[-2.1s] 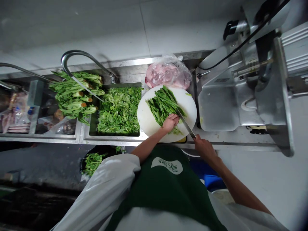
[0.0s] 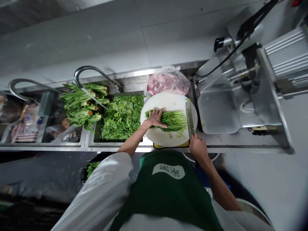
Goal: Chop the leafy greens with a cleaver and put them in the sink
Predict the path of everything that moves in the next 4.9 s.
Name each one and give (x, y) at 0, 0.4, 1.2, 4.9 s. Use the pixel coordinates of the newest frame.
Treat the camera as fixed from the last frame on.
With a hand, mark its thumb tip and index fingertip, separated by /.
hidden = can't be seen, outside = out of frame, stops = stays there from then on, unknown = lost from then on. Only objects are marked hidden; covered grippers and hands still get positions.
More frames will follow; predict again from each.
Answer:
steel cleaver: (190, 119) (174, 116) (159, 117) hidden
left hand: (168, 130)/(165, 111) (165, 132)/(163, 116) (160, 129)/(158, 119) (89, 107)/(93, 102)
right hand: (191, 137)/(192, 138) (177, 133)/(177, 133) (162, 132)/(163, 132) unknown

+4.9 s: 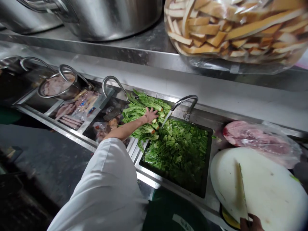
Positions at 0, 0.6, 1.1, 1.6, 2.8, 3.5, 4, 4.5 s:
steel cleaver: hidden (242, 189) (275, 206) outside (282, 200) outside (285, 227) outside
bunch of leafy greens: (143, 117) (128, 120) (194, 177) (225, 177) (235, 183) (233, 184) (236, 184) (236, 184)
vegetable root ends: hidden hidden hidden hidden hidden (298, 200) (298, 200) (290, 197)
left hand: (153, 124)/(158, 120) (133, 115)/(129, 108) (222, 191)/(224, 181) (260, 186)/(258, 171) (275, 193)/(267, 181) (270, 216)/(263, 205) (274, 214)/(265, 203) (285, 201)/(287, 200)

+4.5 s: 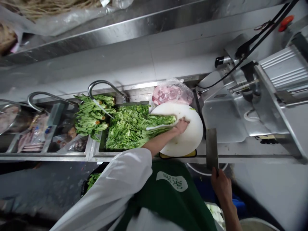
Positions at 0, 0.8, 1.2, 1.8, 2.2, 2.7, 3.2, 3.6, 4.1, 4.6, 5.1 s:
steel cleaver: (212, 150) (198, 139) (192, 134) (194, 133) (179, 138) (173, 138) (174, 134) (180, 142) (176, 141) (174, 141) (177, 143)
vegetable root ends: (185, 121) (126, 155) hidden hidden hidden hidden hidden hidden hidden hidden hidden
left hand: (185, 125)/(189, 124) (132, 152)/(132, 151) (79, 174)/(69, 178) (162, 142)/(170, 133) (166, 144)/(165, 141) (172, 141)/(172, 140) (170, 148)/(169, 143) (169, 143)/(169, 142) stops

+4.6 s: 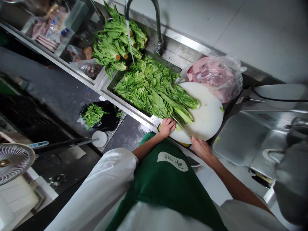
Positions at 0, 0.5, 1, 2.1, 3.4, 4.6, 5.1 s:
steel cleaver: (181, 126) (183, 130) (180, 127) (207, 140) (193, 131) (189, 128) (187, 125)
left hand: (175, 125)/(175, 124) (174, 126)/(175, 125) (174, 126)/(174, 125) (195, 119)/(193, 119) (186, 123)/(185, 123) (183, 123)/(183, 123) (182, 123)/(183, 123)
right hand: (193, 142)/(194, 143) (192, 142)/(193, 144) (191, 143)/(193, 145) (211, 156)/(210, 158) (200, 152)/(200, 153) (195, 144)/(196, 145) (194, 143)/(194, 144)

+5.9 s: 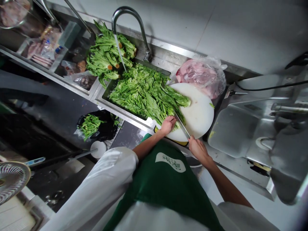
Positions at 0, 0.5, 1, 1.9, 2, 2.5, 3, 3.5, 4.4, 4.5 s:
steel cleaver: (182, 125) (183, 125) (185, 131) (209, 133) (209, 131) (198, 125) (193, 112) (194, 133) (192, 121) (192, 125)
bunch of leafy greens: (166, 105) (166, 104) (169, 106) (179, 106) (181, 106) (177, 106) (176, 105) (183, 107) stops
left hand: (176, 121)/(177, 123) (176, 121)/(176, 122) (170, 112)/(172, 111) (185, 120)/(197, 118) (187, 117)/(195, 114) (193, 124)/(193, 125) (190, 125)/(191, 124) (189, 126)/(189, 127) stops
right hand: (189, 140)/(190, 141) (190, 141)/(191, 142) (193, 146)/(194, 147) (211, 150)/(211, 151) (210, 148)/(209, 150) (201, 142)/(201, 143) (196, 129)/(196, 130) (200, 152)/(199, 151) (195, 139)/(194, 140) (194, 138)/(194, 139)

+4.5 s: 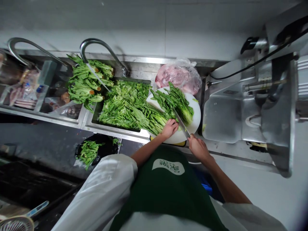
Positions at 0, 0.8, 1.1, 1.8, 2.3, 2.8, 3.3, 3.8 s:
steel cleaver: (182, 124) (178, 118) (177, 117) (192, 118) (190, 116) (191, 118) (199, 109) (179, 114)
left hand: (179, 125)/(179, 126) (177, 124)/(178, 125) (176, 124)/(177, 125) (189, 117)/(188, 120) (187, 119)/(187, 121) (187, 119)/(186, 122) (154, 135)/(158, 123) (156, 122)/(171, 115)
right hand: (187, 136)/(188, 137) (184, 133)/(185, 134) (183, 133)/(184, 134) (200, 131)/(201, 130) (199, 130)/(199, 130) (198, 131)/(199, 132) (206, 126)/(207, 125) (189, 129)/(186, 128)

